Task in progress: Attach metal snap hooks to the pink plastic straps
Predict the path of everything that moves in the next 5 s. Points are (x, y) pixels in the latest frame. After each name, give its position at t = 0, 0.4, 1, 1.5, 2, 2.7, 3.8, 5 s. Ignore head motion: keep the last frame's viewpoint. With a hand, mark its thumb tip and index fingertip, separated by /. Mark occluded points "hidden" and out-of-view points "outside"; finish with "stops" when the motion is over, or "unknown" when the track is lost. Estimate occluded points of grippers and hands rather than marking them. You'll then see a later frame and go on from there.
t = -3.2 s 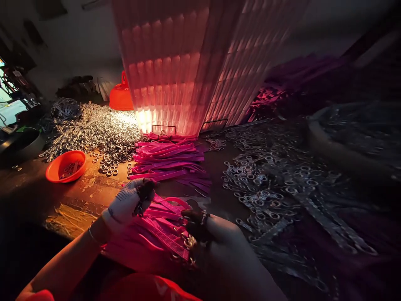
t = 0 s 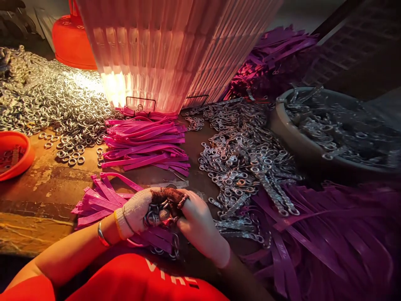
pink plastic strap: hidden hidden hidden (165, 149) (163, 166) (154, 194) (125, 183) (137, 188)
metal snap hook: (167, 216) (172, 207) (165, 192) (177, 148) (179, 173) (172, 221) (162, 204) (175, 203)
handful of metal rings: hidden hidden (148, 206) hidden hidden (129, 198) hidden hidden
right hand: (180, 212)/(164, 195) (176, 210)/(167, 190) (167, 204)/(161, 204) (179, 148)/(178, 153) (181, 184)/(174, 181) (171, 215)/(167, 224) (175, 210)/(172, 217) (195, 210)/(190, 204)

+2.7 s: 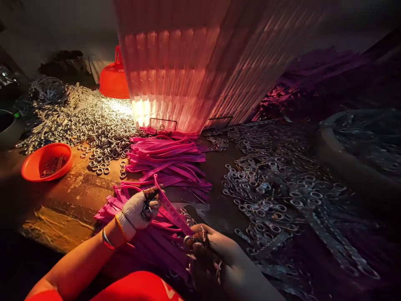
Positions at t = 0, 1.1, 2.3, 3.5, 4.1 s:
pink plastic strap: (172, 210) (145, 194) (155, 201) hidden hidden
metal snap hook: (190, 241) (180, 222) (194, 224) hidden hidden
metal snap hook: hidden hidden hidden (241, 199) (185, 216)
handful of metal rings: (147, 210) hidden hidden (162, 234) (158, 229)
left hand: (158, 190)/(157, 194) (179, 226)/(178, 234) unknown
right hand: (189, 235)/(185, 244) (194, 231)/(190, 237) (218, 236)/(212, 228) (240, 208)/(234, 205) (186, 214)/(187, 204)

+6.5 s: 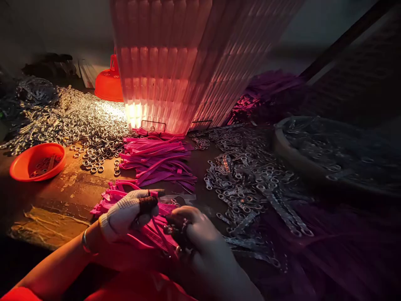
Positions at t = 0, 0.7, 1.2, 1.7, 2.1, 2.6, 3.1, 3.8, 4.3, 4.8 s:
pink plastic strap: (162, 209) (147, 191) (145, 189) (150, 191) hidden hidden hidden hidden hidden hidden
metal snap hook: (170, 227) (169, 211) (167, 219) (182, 209) hidden hidden hidden hidden hidden hidden
metal snap hook: hidden hidden hidden hidden (211, 180) (176, 204) (173, 218) (177, 202) (189, 170) (165, 205)
left hand: (159, 196)/(160, 202) (167, 215)/(161, 225) (164, 217)/(163, 227) (149, 198)/(148, 203) (163, 195)/(172, 203) (167, 197)/(170, 206) unknown
right hand: (174, 234)/(165, 229) (179, 220)/(173, 216) (177, 227)/(177, 228) (200, 206)/(199, 201) (213, 186)/(212, 184) (188, 213)/(177, 194) (182, 215)/(172, 207) (176, 207)/(173, 211) (188, 175)/(184, 175) (170, 212)/(162, 208)

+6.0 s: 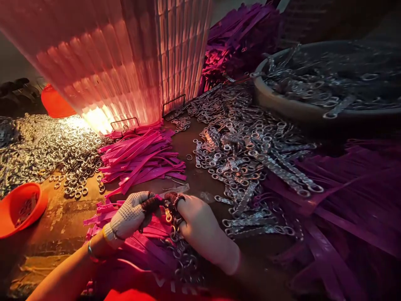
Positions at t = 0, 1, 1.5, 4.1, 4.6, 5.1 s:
pink plastic strap: (158, 198) (160, 189) (145, 207) hidden hidden hidden
metal snap hook: hidden hidden hidden (178, 197) (162, 211) (162, 214)
left hand: (159, 196)/(159, 212) (157, 219)/(160, 227) unknown
right hand: (182, 214)/(168, 207) (174, 223)/(172, 221) (194, 212)/(189, 209) (184, 213)/(176, 217) (179, 226)/(173, 224) (180, 227)/(168, 220)

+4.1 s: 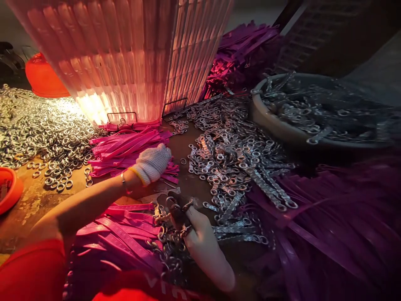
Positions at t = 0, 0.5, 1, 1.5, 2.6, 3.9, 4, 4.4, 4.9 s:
metal snap hook: (172, 201) (153, 214) (151, 216) (150, 218) hidden hidden hidden hidden hidden
metal snap hook: hidden hidden hidden hidden (211, 182) (150, 211) (150, 212) (148, 216) (158, 209)
right hand: (176, 217)/(167, 221) (168, 229)/(162, 227) (168, 230)/(157, 222) (159, 232)/(156, 231) (210, 191)/(209, 191) (144, 217)/(145, 214) (143, 217)/(143, 216) (155, 228)/(149, 221) (163, 212)/(160, 217)

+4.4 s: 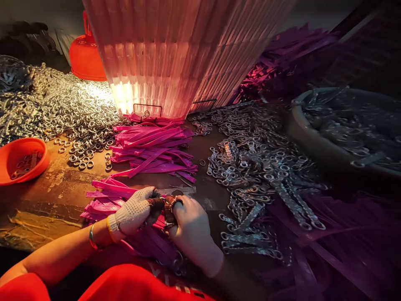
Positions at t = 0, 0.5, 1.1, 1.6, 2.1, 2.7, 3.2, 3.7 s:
pink plastic strap: hidden (163, 139) (161, 138) (119, 154) (142, 138) (165, 123) (110, 172) hidden
metal snap hook: (167, 204) (173, 201) (176, 201) (176, 202) (176, 201) (175, 202) (178, 200) (176, 197)
left hand: (167, 197)/(160, 209) (160, 150)/(159, 147) (156, 141)/(155, 141) (134, 159)/(134, 160) unknown
right hand: (172, 216)/(166, 209) (180, 203)/(176, 208) (179, 207)/(176, 211) (184, 207)/(177, 208) (183, 207)/(180, 213) (183, 208)/(181, 214) (185, 206)/(177, 201) (189, 207)/(176, 189)

